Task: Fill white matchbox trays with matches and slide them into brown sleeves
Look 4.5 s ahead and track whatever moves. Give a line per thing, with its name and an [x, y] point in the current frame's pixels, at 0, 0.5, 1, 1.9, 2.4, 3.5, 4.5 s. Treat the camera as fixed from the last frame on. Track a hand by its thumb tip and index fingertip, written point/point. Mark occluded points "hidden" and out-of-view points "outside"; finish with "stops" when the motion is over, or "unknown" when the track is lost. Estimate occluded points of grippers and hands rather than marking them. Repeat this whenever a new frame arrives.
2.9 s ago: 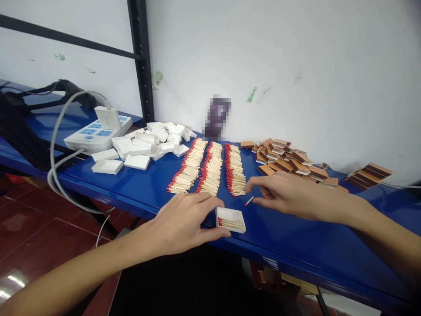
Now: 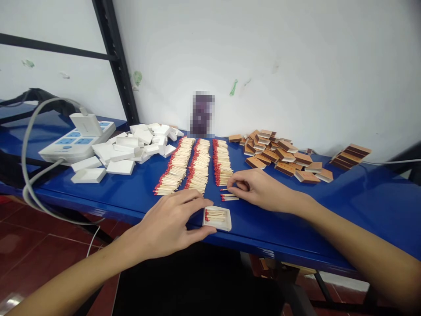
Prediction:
bunch of red-tipped matches: [229, 196] [230, 195] [229, 195] [229, 194] [229, 194] [228, 194] [215, 214]
right hand: [230, 189]/[233, 194] [228, 184]/[230, 189] [228, 187]/[231, 193] [228, 186]/[228, 192] [227, 187]/[227, 192] [228, 195]/[228, 198] [218, 216]/[218, 222]

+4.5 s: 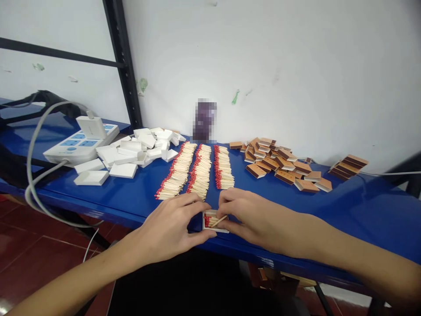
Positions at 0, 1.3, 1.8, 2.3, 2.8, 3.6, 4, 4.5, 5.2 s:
right hand: [220, 223]/[219, 228] [234, 188]/[232, 188] [234, 194]/[233, 197] [232, 200]/[233, 203] [234, 203]/[235, 206] [235, 197]/[235, 202] [233, 192]/[233, 197] [232, 194]/[234, 198] [232, 194]/[234, 200]

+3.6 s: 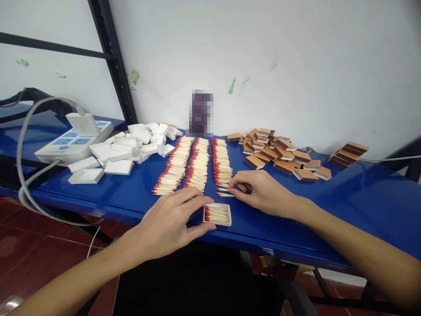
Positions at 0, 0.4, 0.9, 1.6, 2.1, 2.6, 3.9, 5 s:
right hand: [233, 189]/[233, 194] [231, 185]/[231, 189] [230, 186]/[232, 190] [230, 187]/[232, 193] [230, 184]/[227, 184] [231, 185]/[230, 187] [229, 187]/[232, 191] [231, 184]/[228, 186]

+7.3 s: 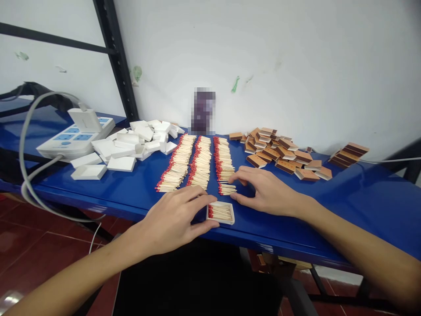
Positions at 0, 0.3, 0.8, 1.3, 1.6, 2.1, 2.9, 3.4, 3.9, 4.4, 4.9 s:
bunch of red-tipped matches: [228, 190] [228, 191] [228, 190] [227, 189] [227, 189] [227, 190] [228, 190] [228, 190] [223, 201] [219, 209] [221, 208]
right hand: [232, 194]/[232, 187] [229, 193]/[233, 193] [231, 194]/[232, 192] [232, 190]/[235, 191] [234, 191]/[235, 191] [235, 191]/[236, 193] [235, 191]/[238, 190] [237, 191]/[239, 194] [232, 208]/[243, 208] [228, 217]/[235, 217] [236, 201]/[232, 206]

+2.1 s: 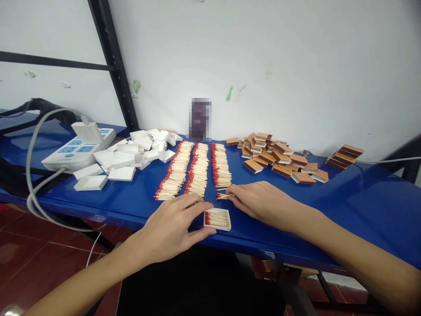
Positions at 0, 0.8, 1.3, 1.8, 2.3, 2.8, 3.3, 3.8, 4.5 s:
bunch of red-tipped matches: [225, 197] [226, 196] [225, 196] [220, 208] [217, 216] [218, 215] hidden hidden hidden
left hand: [214, 229]/[213, 209] [214, 230]/[214, 210] [214, 230]/[214, 210] [214, 229]/[211, 207] [215, 229]/[210, 211] [214, 229]/[212, 211] [213, 232]/[207, 210] [215, 231]/[214, 218] [213, 229]/[215, 220]
right hand: [232, 198]/[234, 199] [232, 197]/[235, 196] [234, 197]/[237, 200] [228, 215]/[239, 215] [225, 224]/[232, 224] [232, 208]/[229, 213] [225, 211]/[211, 209] [221, 216]/[218, 213] [217, 220]/[219, 216]

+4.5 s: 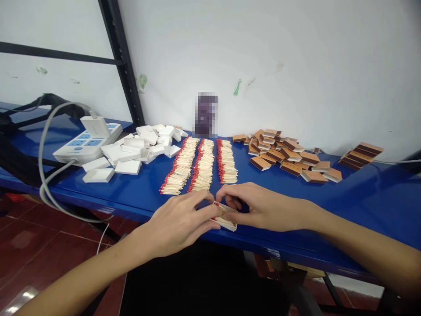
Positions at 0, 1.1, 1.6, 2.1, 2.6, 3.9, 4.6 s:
left hand: [218, 224]/[220, 215] [219, 224]/[218, 213] [217, 223]/[214, 208] [217, 222]/[222, 212] [215, 219]/[221, 208] [217, 221]/[219, 206] [212, 222]/[216, 200]
right hand: [223, 215]/[224, 212] [221, 219]/[225, 215] [234, 189]/[229, 186] [235, 188]/[226, 184] [234, 187]/[231, 187] [233, 186]/[231, 185] [234, 188]/[234, 189]

